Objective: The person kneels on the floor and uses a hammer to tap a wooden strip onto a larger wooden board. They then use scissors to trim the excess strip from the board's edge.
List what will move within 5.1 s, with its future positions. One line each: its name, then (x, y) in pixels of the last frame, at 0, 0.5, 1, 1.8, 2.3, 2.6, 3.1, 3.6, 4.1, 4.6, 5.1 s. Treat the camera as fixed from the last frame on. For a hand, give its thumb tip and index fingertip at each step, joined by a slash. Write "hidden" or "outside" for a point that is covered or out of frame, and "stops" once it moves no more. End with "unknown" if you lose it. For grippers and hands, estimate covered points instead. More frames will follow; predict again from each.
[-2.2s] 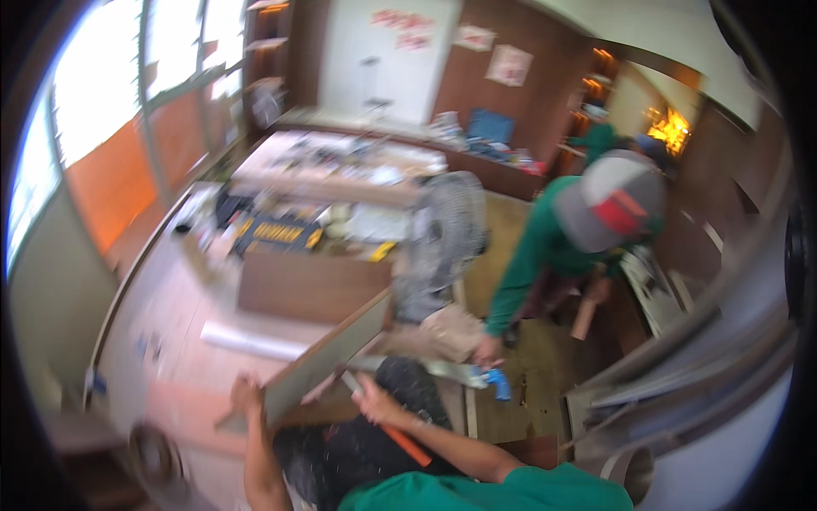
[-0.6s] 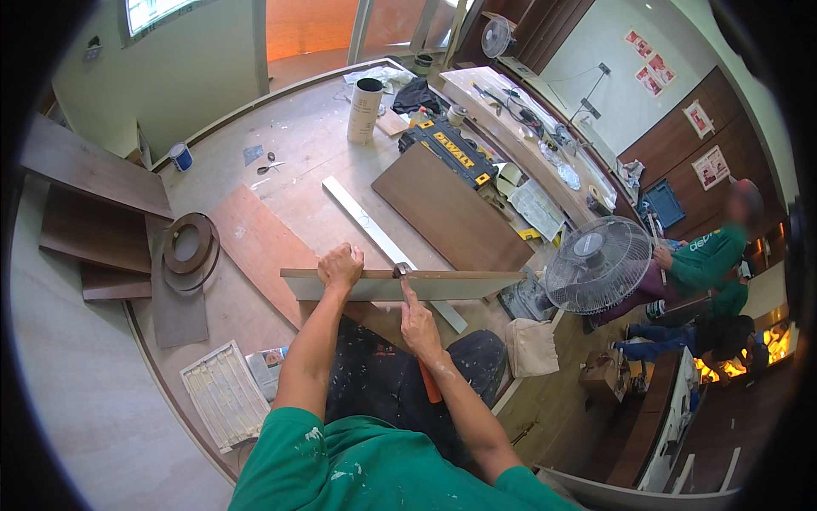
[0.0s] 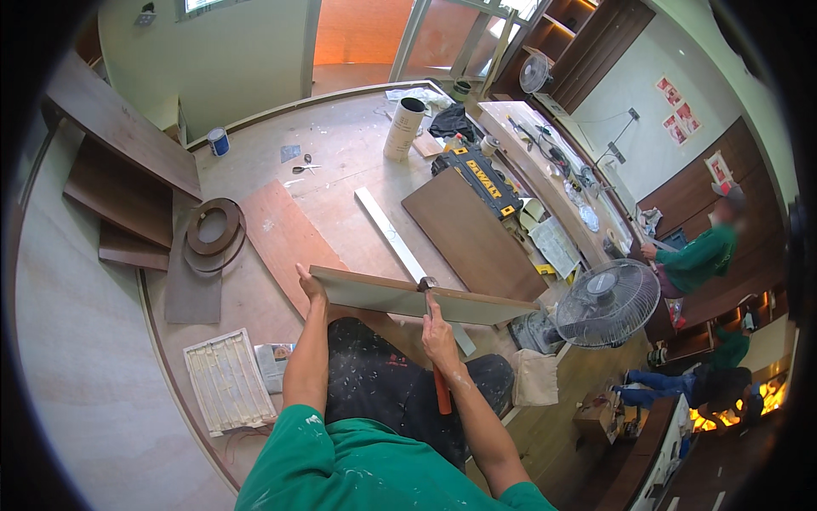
claw hammer with orange handle: (435, 342) (423, 339) (411, 334) (392, 327) (375, 321) (368, 318) (355, 312) stops
left hand: (295, 265)/(317, 263) (301, 267)/(318, 275) (303, 267)/(320, 277) (307, 267)/(325, 278) (307, 269)/(326, 277) stops
right hand: (429, 318)/(433, 292) (412, 316)/(415, 288) (399, 311)/(399, 283) (376, 304)/(374, 275) (358, 302)/(353, 273) (350, 299)/(343, 270) (339, 294)/(332, 265) (335, 293)/(326, 268) (338, 285)/(331, 259) (345, 288)/(340, 261) (340, 294)/(333, 267)

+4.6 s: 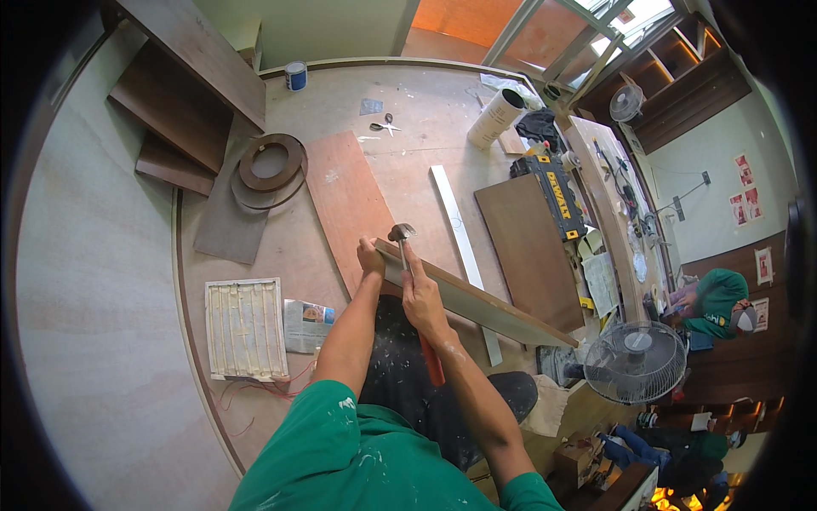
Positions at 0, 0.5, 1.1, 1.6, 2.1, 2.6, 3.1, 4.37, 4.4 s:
claw hammer with orange handle: (419, 300) (413, 302) (433, 316) (426, 308) (440, 318) (453, 327) (447, 330) (474, 348) (475, 347)
right hand: (405, 272)/(407, 242) (398, 277)/(398, 246) (421, 287)/(428, 256) (411, 280)/(413, 250) (429, 292)/(433, 263) (444, 299)/(452, 271) (440, 304)/(450, 274) (473, 320)/(485, 296) (473, 320)/(486, 296)

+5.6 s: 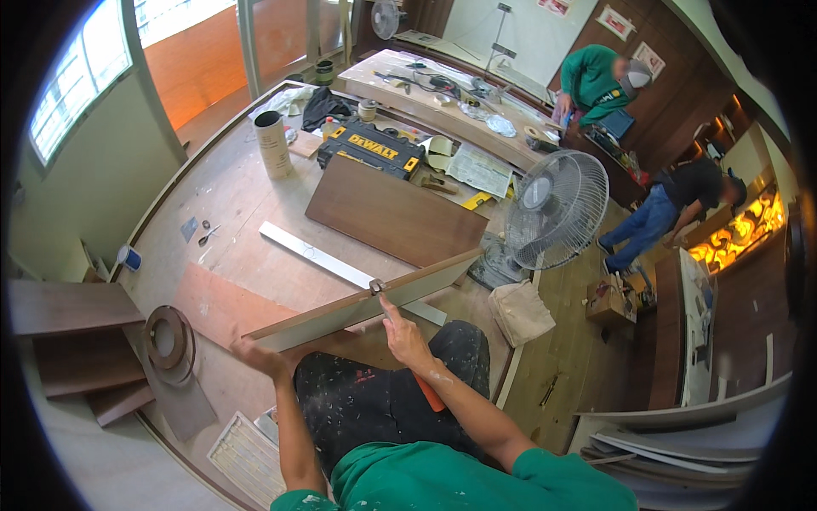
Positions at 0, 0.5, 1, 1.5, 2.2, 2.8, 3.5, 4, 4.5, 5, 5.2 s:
wooden board with pale face and brown edge strip: (368, 307) (376, 303) (371, 302) (372, 301) (372, 299) (382, 299) (395, 294) (418, 293) (402, 283) (358, 282) (324, 287)
claw hammer with orange handle: (405, 342) (433, 332) (436, 326) (445, 320) (484, 301) (496, 296) (500, 352) (461, 415) (458, 412) (460, 425) hidden
left hand: (258, 334)/(251, 327) (362, 308)/(347, 305) (366, 305)/(346, 303) (365, 306)/(347, 301) (365, 304)/(345, 301) (362, 306)/(343, 302) (365, 305)/(378, 278) (443, 277)/(446, 254) (418, 259)/(403, 248) (336, 241)/(332, 227) (291, 240)/(293, 230)
right hand: (388, 320)/(387, 294) (407, 311)/(408, 284) (416, 303)/(418, 276) (430, 297)/(430, 273) (468, 281)/(468, 259) (485, 272)/(490, 251) (491, 339)/(497, 329) (449, 409)/(461, 400) (447, 410)/(454, 403) (482, 372)/(490, 367) (492, 335)/(498, 320)

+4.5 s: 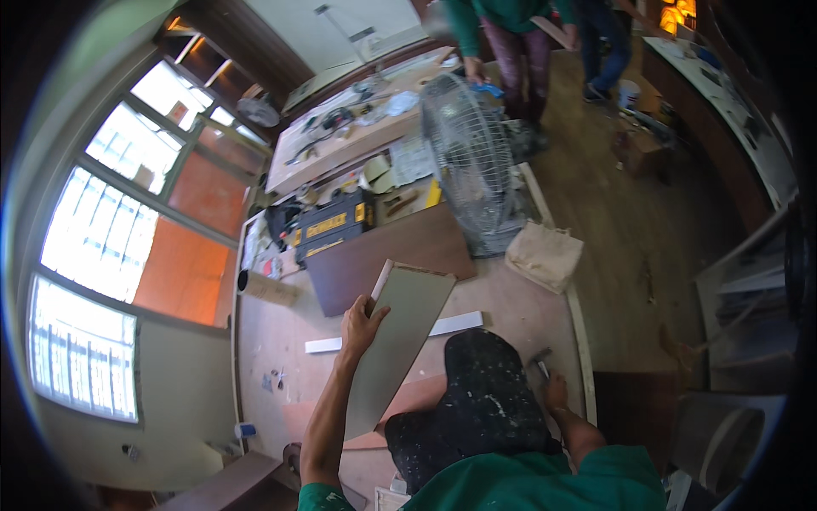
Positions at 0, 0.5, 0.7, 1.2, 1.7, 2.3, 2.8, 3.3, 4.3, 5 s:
wooden board with pale face and brown edge strip: (389, 339) (333, 379) (317, 397) (305, 407) (302, 410) (302, 413) (336, 382) (409, 350) (407, 345) (404, 354)
claw hammer with orange handle: (550, 383) (559, 394) hidden hidden hidden hidden hidden hidden (530, 330) (498, 284)
left hand: (385, 311)/(370, 311) (294, 369)/(291, 358) (272, 387)/(274, 376) (253, 398)/(263, 380) (222, 398)/(254, 378) (217, 406)/(250, 384) (328, 371)/(314, 370) (436, 306)/(422, 301) (412, 336)/(397, 337) (417, 336)/(402, 337)
right hand: (546, 383)/(550, 372) (547, 334)/(555, 323) (497, 325)/(500, 302) (371, 371)/(370, 353) (371, 369)/(370, 355) (371, 369)/(370, 356) (468, 317)/(473, 293) (557, 392)/(571, 379) (532, 334)/(532, 340) (494, 281)/(507, 285)

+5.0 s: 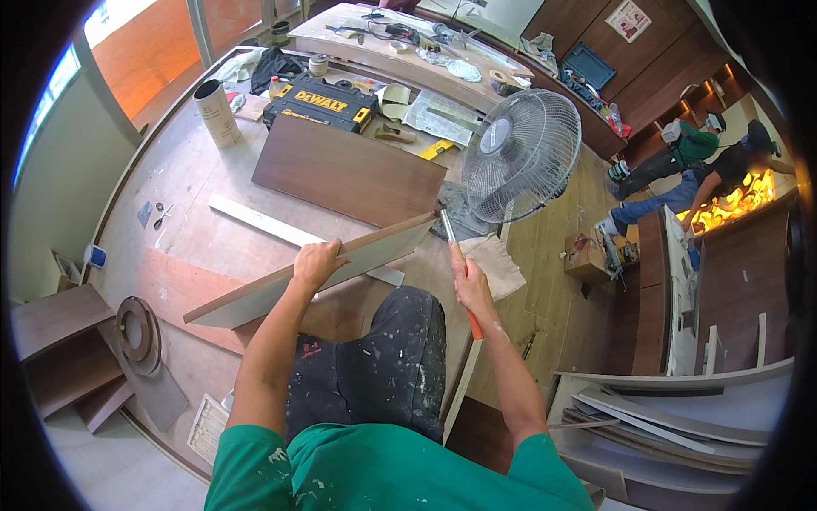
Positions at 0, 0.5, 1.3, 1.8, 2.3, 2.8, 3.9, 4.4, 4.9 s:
claw hammer with orange handle: (460, 266) (465, 271) (455, 276) (449, 278) (444, 277) (439, 275) (455, 272) (467, 266) (464, 261)
right hand: (454, 261)/(458, 271) (459, 265)/(461, 274) (450, 276)/(451, 283) (444, 278)/(445, 285) (440, 279)/(442, 287) (436, 280)/(444, 290) (453, 269)/(452, 281) (464, 260)/(461, 273) (457, 253)/(457, 266)

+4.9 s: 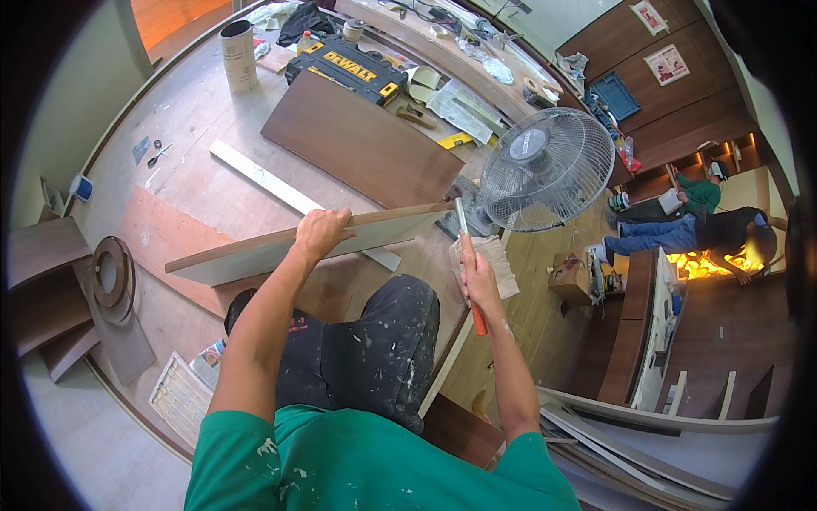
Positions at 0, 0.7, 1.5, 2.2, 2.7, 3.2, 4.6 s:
claw hammer with orange handle: (468, 259) (433, 261) (448, 270) (457, 269) (470, 264) (454, 330) (467, 274)
left hand: (354, 235)/(338, 224) (355, 236)/(339, 224) (356, 237)/(340, 225) (354, 235)/(337, 224) (355, 235)/(338, 223) (380, 232)/(403, 206) (271, 262)/(252, 255)
right hand: (464, 251)/(460, 263) (429, 263)/(432, 276) (443, 273)/(444, 281) (456, 267)/(451, 276) (466, 259)/(459, 270) (452, 331)/(444, 338) (466, 269)/(459, 280)

